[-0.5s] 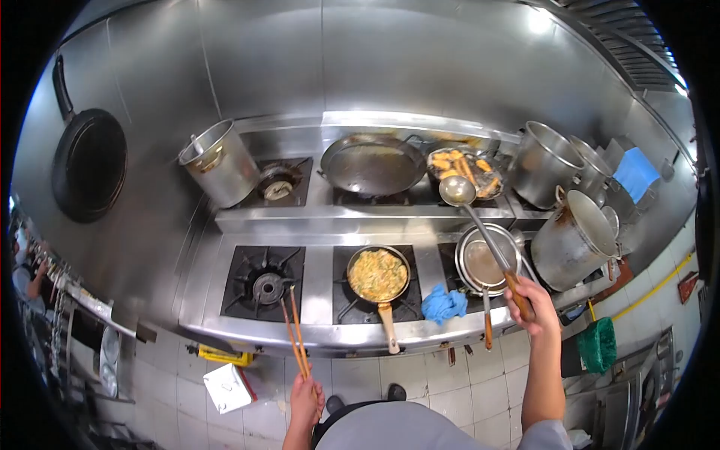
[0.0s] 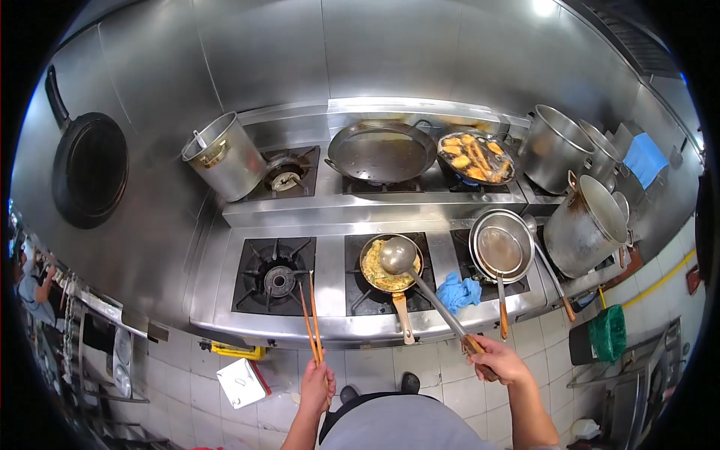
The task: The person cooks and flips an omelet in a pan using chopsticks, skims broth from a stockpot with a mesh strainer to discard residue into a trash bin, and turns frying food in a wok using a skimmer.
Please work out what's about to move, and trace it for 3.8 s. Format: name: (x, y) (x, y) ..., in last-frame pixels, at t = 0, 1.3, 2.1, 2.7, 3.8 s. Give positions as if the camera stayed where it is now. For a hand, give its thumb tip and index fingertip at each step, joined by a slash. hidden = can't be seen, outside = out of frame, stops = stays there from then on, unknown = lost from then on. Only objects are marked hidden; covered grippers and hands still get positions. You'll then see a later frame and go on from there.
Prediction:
steel ladle with wooden handle: (431, 296) (448, 275) (455, 253) stops
pair of long wooden chopsticks: (313, 323) (325, 341) (281, 381) (226, 432) outside
steel pot with brass handle: (226, 159) (226, 159) (226, 159) (220, 160) (236, 172)
left hand: (322, 361)/(325, 351) (328, 368)/(333, 358) (303, 411)/(298, 403) outside outside
right hand: (473, 357)/(466, 338) (458, 335)/(460, 318) (333, 305)/(331, 289) (203, 141)/(221, 142) (253, 150)/(253, 159)

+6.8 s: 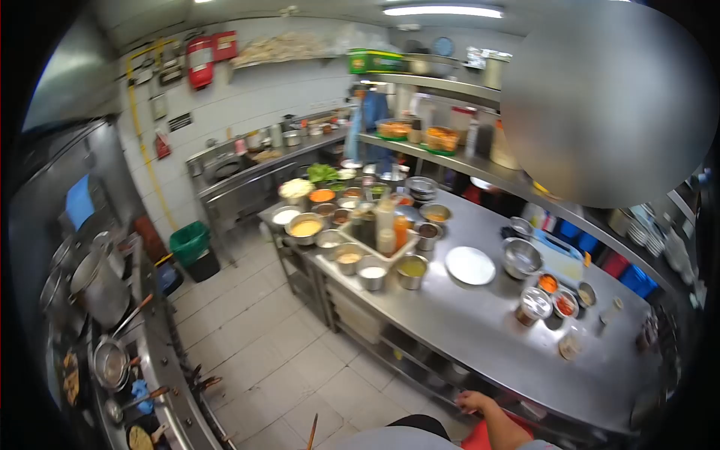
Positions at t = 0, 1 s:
pair of long wooden chopsticks: (313, 432) (254, 423)
left hand: outside (274, 430)/(277, 435)
right hand: (446, 400)/(448, 396) (262, 316)/(263, 317)

